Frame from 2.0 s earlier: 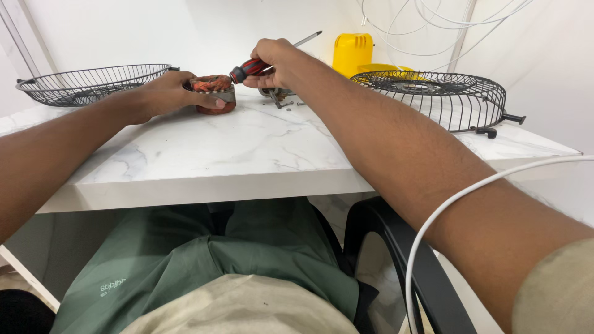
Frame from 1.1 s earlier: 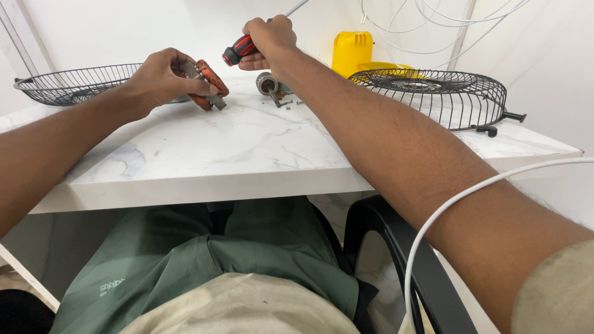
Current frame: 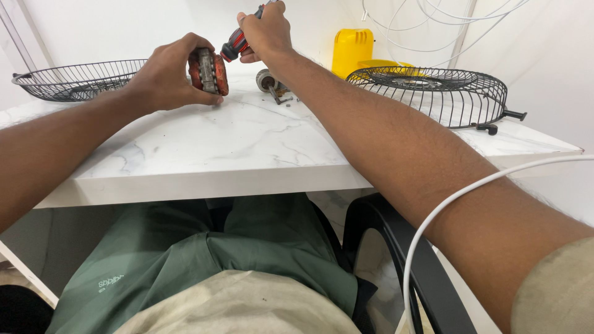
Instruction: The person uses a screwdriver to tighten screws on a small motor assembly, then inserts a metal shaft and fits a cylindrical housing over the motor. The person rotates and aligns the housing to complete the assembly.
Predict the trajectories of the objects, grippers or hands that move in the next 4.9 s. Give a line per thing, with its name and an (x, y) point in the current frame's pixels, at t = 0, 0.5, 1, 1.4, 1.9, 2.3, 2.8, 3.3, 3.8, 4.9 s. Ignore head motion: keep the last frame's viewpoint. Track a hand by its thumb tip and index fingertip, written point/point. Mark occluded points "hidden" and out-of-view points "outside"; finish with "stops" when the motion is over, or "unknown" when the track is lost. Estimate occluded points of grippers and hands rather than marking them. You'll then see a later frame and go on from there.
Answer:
copper-wound motor stator: (208, 75) (210, 78) (209, 85) (201, 81) (199, 79) (204, 86) stops
red and black screwdriver: (250, 31) (250, 30) (251, 33) (253, 36) (250, 31) (242, 22) (233, 17) (227, 12) (220, 19) (236, 16)
left hand: (217, 105)/(205, 51) (225, 104)/(212, 58) (215, 80)/(198, 64) (204, 70)/(185, 65) (188, 48)/(194, 69) (210, 59)/(205, 74) (215, 97)/(210, 74) (216, 97)/(208, 74) (218, 98)/(210, 77) (217, 97)/(215, 72)
right hand: (244, 15)/(262, 12) (243, 17)/(264, 11) (242, 21)/(262, 17) (246, 23)/(270, 18) (246, 18)/(265, 14) (237, 3)/(247, 7) outside/(231, 10) outside/(233, 1) (212, 12)/(221, 21) outside/(236, 9)

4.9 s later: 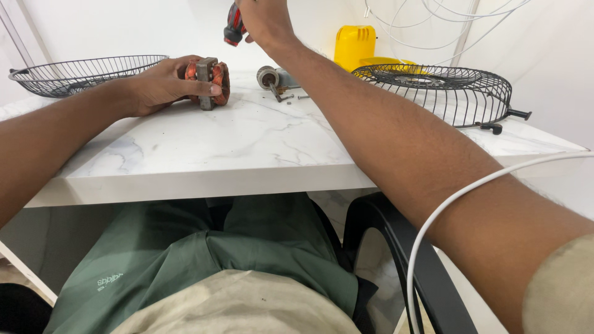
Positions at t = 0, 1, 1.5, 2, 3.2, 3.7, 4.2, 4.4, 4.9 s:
copper-wound motor stator: (207, 83) (207, 84) (204, 85) (204, 84) (230, 89) stops
red and black screwdriver: (238, 14) (233, 21) (245, 19) (248, 28) (220, 23) (192, 26) (194, 30) (191, 21) (199, 30)
left hand: (218, 95)/(216, 70) (215, 94)/(217, 71) (214, 97)/(216, 75) (207, 82)/(200, 66) (223, 105)/(215, 75) (223, 107)/(220, 88) stops
right hand: outside/(238, 6) (233, 16)/(236, 14) (242, 11)/(248, 8) (243, 14)/(250, 15) (212, 5)/(210, 6) (177, 0)/(182, 13) (178, 12)/(184, 4) (180, 1)/(186, 6) (195, 27)/(195, 25)

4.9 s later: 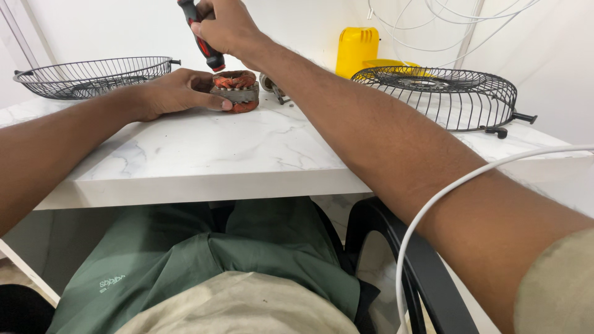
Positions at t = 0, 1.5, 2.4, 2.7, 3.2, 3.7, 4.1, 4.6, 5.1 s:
copper-wound motor stator: (235, 92) (227, 84) (218, 86) (222, 85) (221, 86) (218, 90) (211, 89) stops
red and black screwdriver: (200, 32) (248, 25) (242, 24) (245, 26) (247, 28) (240, 30) (231, 31) (233, 28) (239, 19)
left hand: (226, 108)/(219, 86) (221, 94)/(216, 79) (226, 83)/(209, 55) (227, 78)/(207, 50) (237, 96)/(214, 49) (217, 110)/(209, 63) (225, 98)/(191, 96) (222, 98)/(190, 99) (222, 97)/(188, 104)
right hand: (196, 30)/(197, 28) (240, 9)/(245, 24) (237, 18)/(238, 18) (240, 19)/(241, 19) (242, 18)/(243, 21) (234, 17)/(236, 23) (227, 21)/(230, 21) (221, 17)/(234, 18) (235, 1)/(242, 9)

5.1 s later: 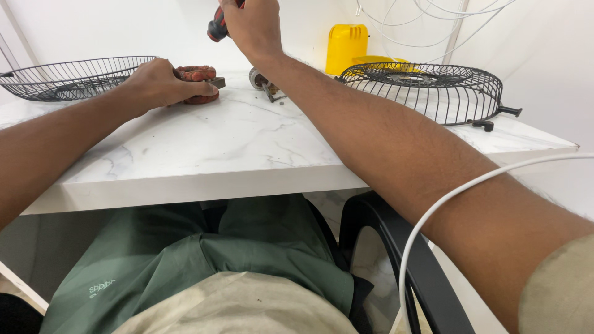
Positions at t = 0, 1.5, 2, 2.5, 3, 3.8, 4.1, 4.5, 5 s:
copper-wound motor stator: (198, 84) (210, 86) (210, 85) (205, 87) (201, 89) stops
red and black screwdriver: (226, 15) (240, 26) (241, 29) (252, 36) (264, 52) (251, 53) (259, 46) (260, 53) (251, 52)
left hand: (210, 95)/(175, 103) (202, 102)/(188, 80) (208, 99)/(176, 72) (211, 101)/(188, 67) (204, 102)/(186, 72) (201, 103)/(184, 73) (203, 101)/(185, 72) (202, 97)/(175, 62) (203, 96)/(172, 63)
right hand: outside/(228, 5) (231, 15)/(240, 15) (233, 18)/(243, 16) (248, 29)/(260, 26) (258, 44)/(254, 51) (241, 43)/(238, 51) (244, 40)/(243, 47) (246, 48)/(245, 53) (243, 39)/(246, 48)

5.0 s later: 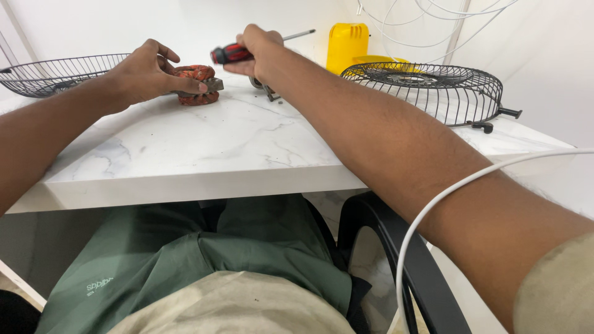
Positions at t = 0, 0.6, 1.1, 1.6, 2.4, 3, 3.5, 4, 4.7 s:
red and black screwdriver: (249, 49) (265, 48) (260, 27) (236, 32) (223, 22) (214, 21) (204, 18) (240, 33) (263, 49)
left hand: (200, 93)/(168, 60) (199, 93)/(168, 61) (204, 105)/(178, 60) (203, 103)/(187, 65) (212, 98)/(176, 69) (212, 98)/(175, 69) (211, 97)/(176, 68) (213, 98)/(172, 66) (202, 103)/(171, 76)
right hand: (240, 36)/(243, 45) (259, 35)/(264, 47) (250, 17)/(253, 26) (224, 24)/(234, 27) (217, 5)/(225, 13) (205, 5)/(209, 20) outside/(206, 12) (237, 23)/(254, 17) (252, 40)/(252, 50)

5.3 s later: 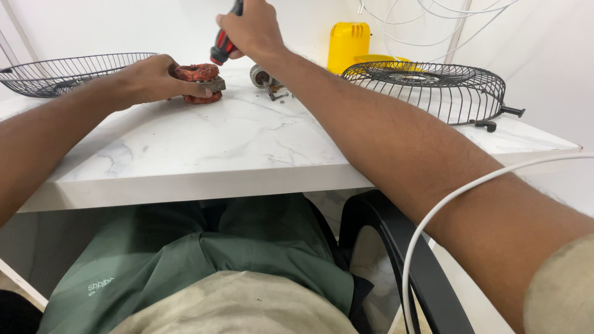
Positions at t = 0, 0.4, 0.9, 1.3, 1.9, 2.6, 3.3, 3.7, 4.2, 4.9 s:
red and black screwdriver: (230, 27) (198, 27) (195, 18) (191, 18) (195, 34) (204, 21) (202, 9) (210, 20) (198, 26) (211, 19)
left hand: (205, 98)/(177, 84) (205, 97)/(182, 85) (207, 97)/(183, 87) (207, 98)/(182, 88) (206, 98)/(185, 88) (206, 98)/(180, 87) (206, 97)/(179, 88) (206, 98)/(181, 89) (210, 97)/(179, 71) (206, 86)/(176, 74)
right hand: (219, 18)/(232, 13) (179, 16)/(199, 20) (181, 11)/(198, 22) (179, 18)/(193, 21) (185, 42)/(192, 19) (191, 28)/(199, 9) (190, 5)/(197, 6) (192, 24)/(203, 2) (194, 40)/(204, 24) (194, 17)/(210, 17)

